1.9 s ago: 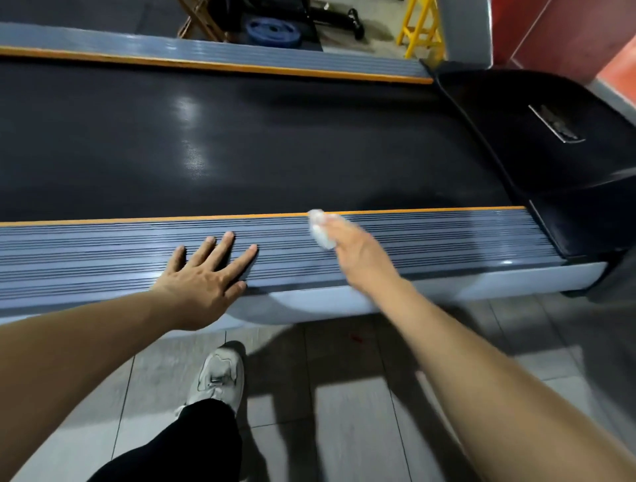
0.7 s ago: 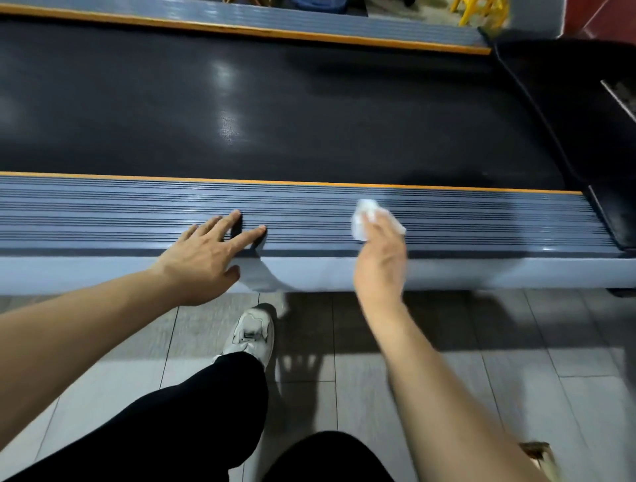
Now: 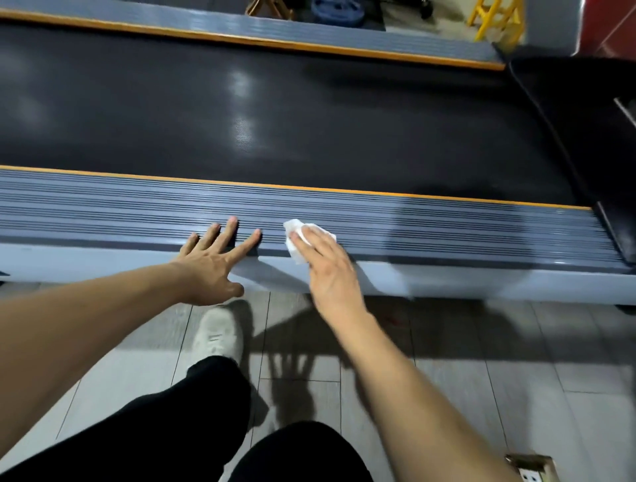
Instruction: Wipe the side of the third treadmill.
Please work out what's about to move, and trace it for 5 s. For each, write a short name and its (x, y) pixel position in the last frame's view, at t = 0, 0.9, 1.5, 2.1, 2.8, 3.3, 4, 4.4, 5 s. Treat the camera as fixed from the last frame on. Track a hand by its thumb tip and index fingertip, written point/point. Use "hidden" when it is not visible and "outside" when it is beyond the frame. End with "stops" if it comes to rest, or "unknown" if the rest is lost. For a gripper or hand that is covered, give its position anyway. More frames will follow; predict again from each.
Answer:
white cleaning wipe: (301, 237) (275, 187) (225, 218) (201, 236) (121, 189) (113, 184) (69, 220) (117, 226) (51, 226)
left hand: (244, 286)/(260, 226) (174, 278)/(183, 223) (164, 270)/(184, 221) (162, 270)/(185, 225) (61, 257)/(65, 214) (21, 277)/(17, 215) (15, 276)/(31, 215) (12, 277)/(34, 217) outside
right hand: (313, 259)/(295, 233) (285, 208)/(269, 183) (241, 241)/(218, 213) (222, 260)/(190, 229) (141, 208)/(120, 186) (118, 201)/(107, 176) (91, 243)/(65, 218) (116, 246)/(113, 224) (61, 249)/(52, 223)

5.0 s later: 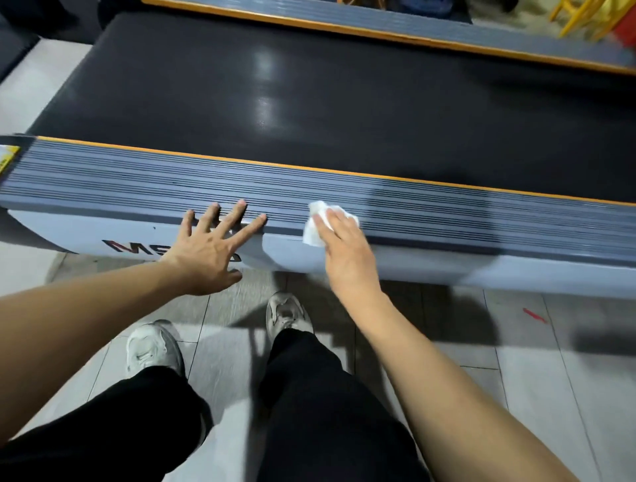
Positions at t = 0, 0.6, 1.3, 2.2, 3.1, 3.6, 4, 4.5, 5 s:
white cleaning wipe: (322, 221) (275, 185) (348, 182) (243, 211) (267, 158) (259, 179) (221, 206) (155, 209) (203, 184)
left hand: (248, 269)/(262, 210) (251, 265)/(262, 209) (251, 265)/(263, 211) (192, 255)/(193, 201) (164, 249)/(145, 187) (164, 249)/(145, 188) (156, 246)/(143, 189) (136, 237)/(118, 188) (88, 240)/(61, 186)
right hand: (333, 241)/(321, 218) (286, 194)/(275, 174) (359, 188)/(349, 192) (258, 227)/(242, 205) (272, 170)/(266, 161) (269, 200)/(259, 179) (243, 225)/(219, 199) (165, 224)/(154, 208) (216, 202)/(197, 182)

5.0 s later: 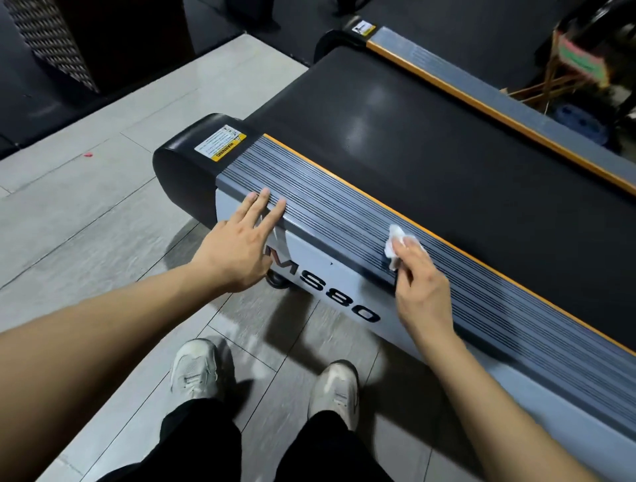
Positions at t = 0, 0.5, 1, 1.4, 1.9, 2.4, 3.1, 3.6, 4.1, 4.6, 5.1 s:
white cleaning wipe: (397, 244) (347, 187) (311, 195) (285, 195) (232, 168) (278, 221) (239, 161) (239, 134) (230, 134) (210, 138) (189, 120)
left hand: (271, 248)/(280, 192) (272, 252)/(280, 194) (265, 248)/(281, 194) (251, 240)/(247, 189) (207, 235)/(210, 188) (233, 220)/(241, 177) (233, 230)/(243, 177) (227, 222)/(238, 178) (171, 175)/(184, 151) (180, 184)/(186, 164) (177, 193)/(184, 165)
right hand: (403, 268)/(392, 240) (353, 200)/(348, 171) (317, 210)/(307, 185) (288, 223)/(280, 192) (249, 191)/(228, 168) (299, 230)/(283, 207) (260, 172)/(243, 168) (256, 138)/(245, 141) (255, 146)/(228, 134) (230, 140)/(208, 136) (207, 128)/(184, 126)

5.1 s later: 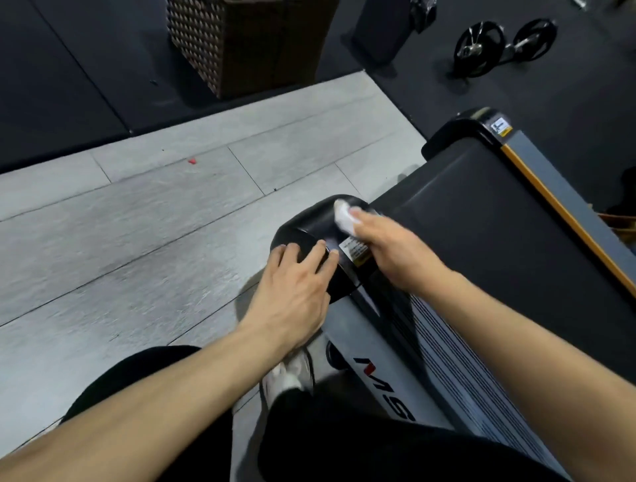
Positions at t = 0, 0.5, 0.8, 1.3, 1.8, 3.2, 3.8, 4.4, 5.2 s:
white cleaning wipe: (347, 218) (308, 223) (315, 209) (284, 219) (285, 214) (357, 197) (344, 188) (368, 196) (302, 228)
left hand: (316, 298)/(325, 261) (317, 312)/(337, 271) (316, 287)/(337, 259) (293, 261)/(309, 236) (295, 251)/(311, 228) (354, 240)/(340, 224) (353, 242)/(338, 227) (346, 240)/(336, 223) (260, 223)/(293, 219)
right hand: (365, 236)/(337, 217) (350, 234)/(304, 224) (340, 209)/(311, 210) (300, 215)/(286, 223) (305, 203)/(292, 220) (373, 199)/(355, 195) (358, 193)/(358, 204) (382, 201)/(372, 215) (325, 264)/(311, 226)

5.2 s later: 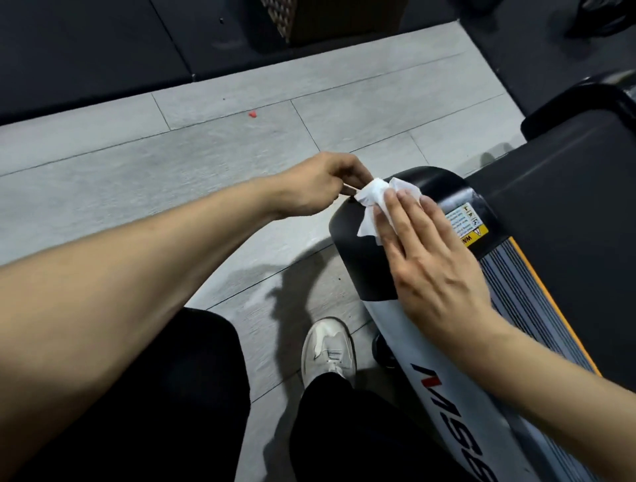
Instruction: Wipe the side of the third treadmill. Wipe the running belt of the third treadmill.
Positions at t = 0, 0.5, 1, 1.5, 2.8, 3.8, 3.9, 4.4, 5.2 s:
white cleaning wipe: (382, 202) (350, 211) (374, 233) (401, 255) (446, 279) (592, 355) (535, 348) (609, 438) outside
left hand: (325, 190)/(365, 190) (327, 190)/(367, 193) (321, 196)/(368, 193) (326, 202)/(369, 194) (337, 205)/(369, 200) (467, 300)/(469, 266) (473, 315)/(484, 284) (530, 389)/(550, 354) (570, 407)/(516, 333)
right hand: (405, 253)/(393, 202) (354, 257)/(349, 206) (372, 285)/(379, 231) (398, 310)/(407, 254) (431, 327)/(456, 272) (557, 371)/(585, 349) (509, 384)/(534, 342) (574, 468)/(592, 430) outside

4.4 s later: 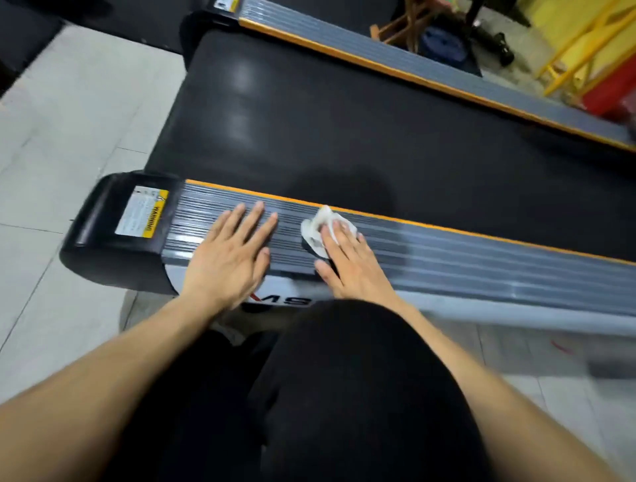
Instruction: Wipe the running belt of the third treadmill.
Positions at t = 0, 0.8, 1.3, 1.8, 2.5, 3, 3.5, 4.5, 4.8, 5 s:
white cleaning wipe: (324, 230) (483, 264) (604, 266) outside outside outside outside outside (622, 153) outside
left hand: (264, 251)/(268, 220) (308, 232)/(268, 220) (574, 303)/(564, 275) (623, 281)/(603, 258) outside (621, 191)/(622, 177) (623, 191)/(618, 178) (613, 172)/(613, 159) stops
right hand: (318, 262)/(324, 231) (488, 289)/(483, 261) (604, 285)/(600, 265) outside outside outside outside outside (623, 161)/(615, 156) outside

